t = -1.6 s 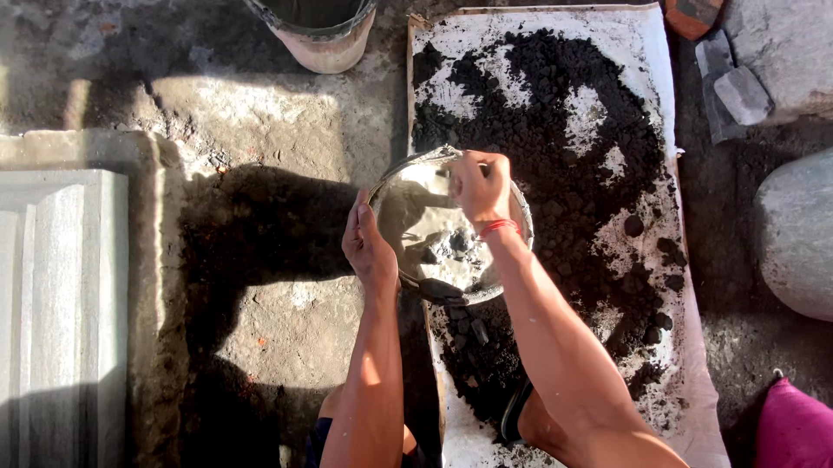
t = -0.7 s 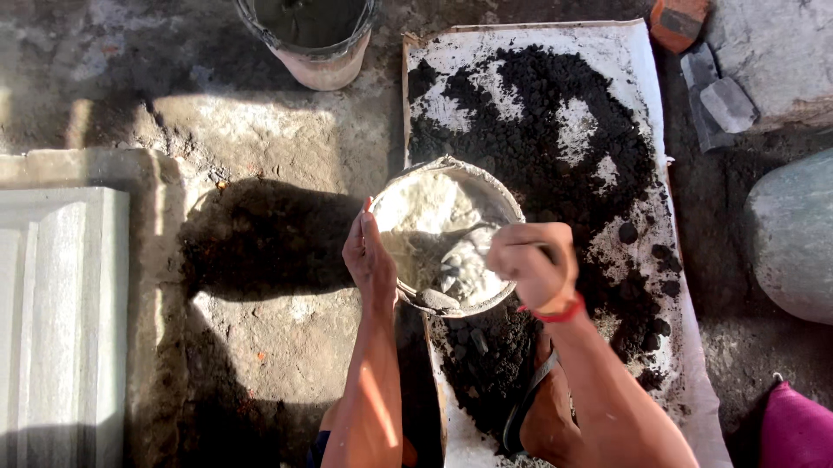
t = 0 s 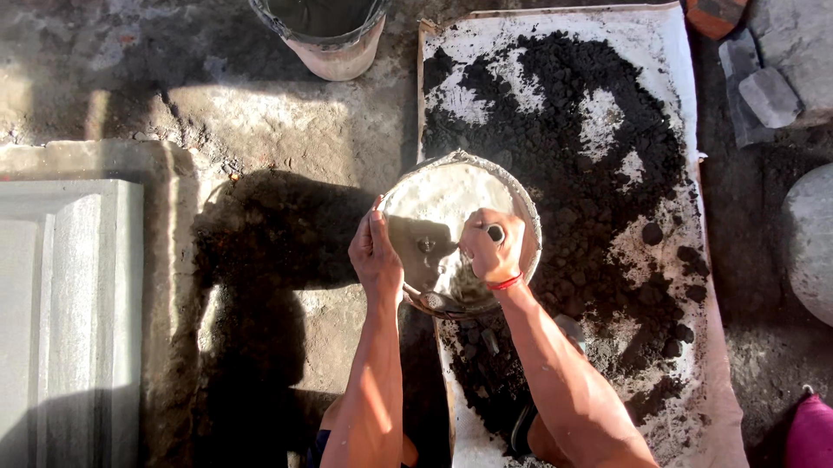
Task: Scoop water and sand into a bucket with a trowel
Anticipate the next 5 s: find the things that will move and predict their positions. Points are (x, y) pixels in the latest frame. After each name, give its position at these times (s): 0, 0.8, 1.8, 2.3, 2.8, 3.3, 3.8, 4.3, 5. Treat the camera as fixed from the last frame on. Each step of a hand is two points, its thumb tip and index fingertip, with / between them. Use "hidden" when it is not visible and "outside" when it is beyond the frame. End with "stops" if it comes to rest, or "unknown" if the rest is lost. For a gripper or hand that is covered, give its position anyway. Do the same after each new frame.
metal trowel with orange handle: (474, 247) (456, 196) (483, 272) (478, 266) (478, 233) (470, 194) (490, 232) (491, 253) (478, 264)
right hand: (469, 228)/(475, 250) (460, 176)/(464, 200) (485, 272)/(494, 294) (483, 255)/(489, 276) (479, 219)/(484, 239) (481, 174)/(479, 192) (507, 209)/(505, 227) (512, 250)/(512, 263) (482, 253)/(487, 270)

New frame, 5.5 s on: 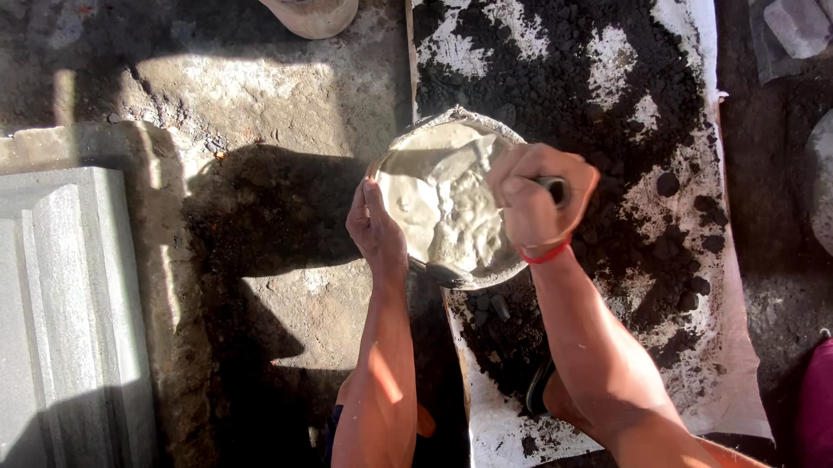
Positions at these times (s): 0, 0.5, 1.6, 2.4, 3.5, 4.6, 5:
metal trowel with orange handle: (500, 175) (428, 182) (510, 229) (468, 204) (474, 200) (481, 143) (487, 180)
right hand: (501, 175)/(508, 199) (422, 171)/(429, 193) (552, 224)/(563, 249) (465, 191)/(472, 209) (480, 184)/(487, 203) (485, 161)/(486, 176) (500, 170)/(498, 192)

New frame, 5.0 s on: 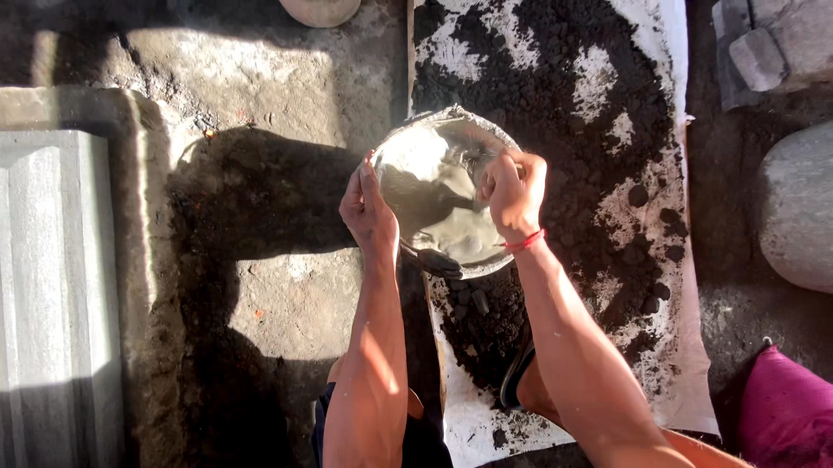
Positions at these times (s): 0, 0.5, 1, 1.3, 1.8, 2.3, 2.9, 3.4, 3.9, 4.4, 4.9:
metal trowel with orange handle: (482, 175) (492, 216) (491, 233) (475, 226) (486, 146) (441, 184) (518, 221) (417, 177) (482, 221) (497, 227) (509, 217)
left hand: (368, 167)/(375, 153) (372, 176)/(381, 162) (368, 170)/(377, 154) (367, 179)/(375, 166) (359, 173)/(359, 154) (360, 173)/(353, 153) stops
right hand: (494, 167)/(491, 187) (512, 192)/(514, 218) (514, 222)/(523, 223) (477, 212)/(481, 232) (498, 159)/(503, 182) (442, 193)/(448, 214) (582, 244)/(584, 260) (425, 164)/(425, 187) (491, 208)/(499, 235) (518, 220)/(529, 244) (541, 232)/(546, 234)

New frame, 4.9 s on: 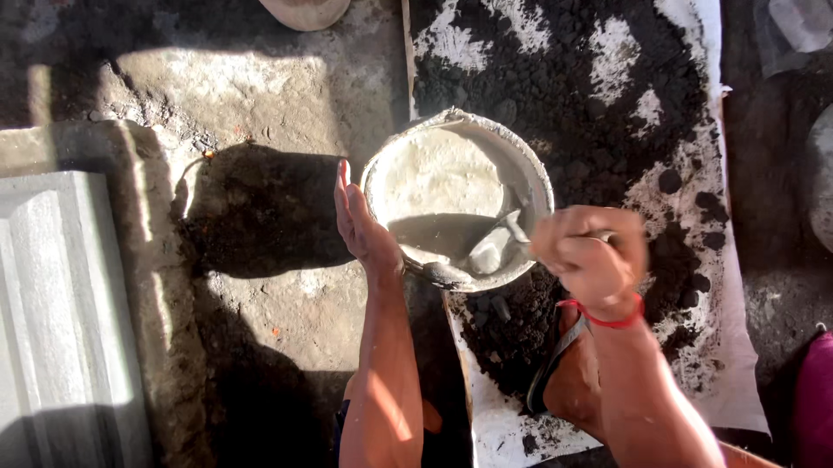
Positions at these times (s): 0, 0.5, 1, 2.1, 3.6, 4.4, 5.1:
metal trowel with orange handle: (518, 234) (495, 234) (490, 170) (534, 246) (409, 164) (515, 249) (491, 207)
right hand: (555, 250)/(561, 251) (499, 226)/(508, 247) (486, 187)/(501, 206) (608, 273)/(606, 289) (419, 162)/(418, 182) (538, 243)/(553, 267) (510, 211)/(490, 203)

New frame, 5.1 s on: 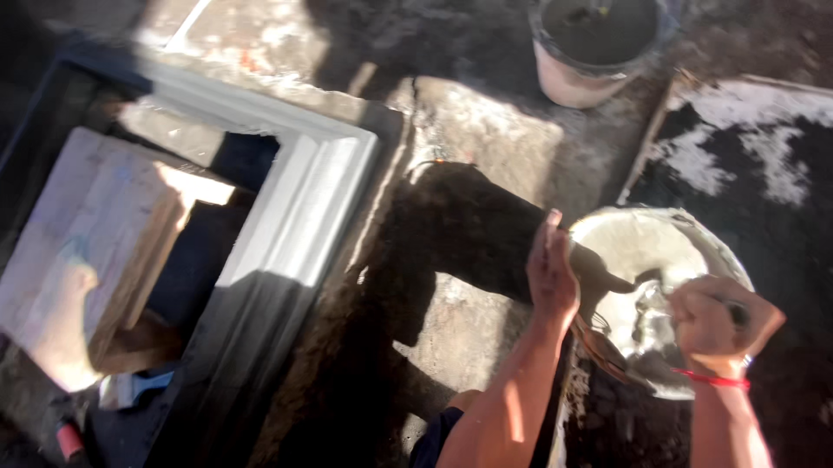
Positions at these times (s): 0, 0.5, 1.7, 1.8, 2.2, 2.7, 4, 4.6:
metal trowel with orange handle: (677, 309) (660, 251) (688, 261) (699, 288) (736, 355) (664, 258) (678, 344) (658, 235)
right hand: (697, 323)/(677, 305) (694, 259)/(679, 269) (708, 261)/(696, 280) (713, 291)/(700, 309) outside/(817, 431) (674, 250)/(660, 269) (686, 339)/(669, 355) (662, 241)/(643, 247)

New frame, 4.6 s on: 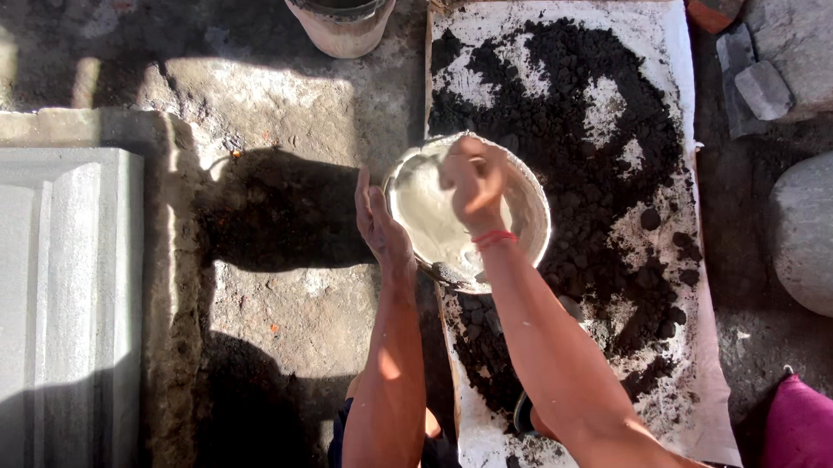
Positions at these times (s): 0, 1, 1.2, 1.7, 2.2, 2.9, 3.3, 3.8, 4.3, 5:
metal trowel with orange handle: (450, 166) (473, 169) (477, 182) (519, 253) (478, 179) (506, 174) (461, 185) (492, 246) (478, 242) (513, 242)
right hand: (454, 171)/(445, 181) (476, 163)/(472, 181) (492, 168)/(483, 190) (580, 271)/(575, 269) (491, 162)/(485, 187) (555, 184)/(555, 162) (467, 185)/(465, 207) (511, 213)/(514, 236) (507, 223)/(515, 250) (530, 239)/(543, 265)

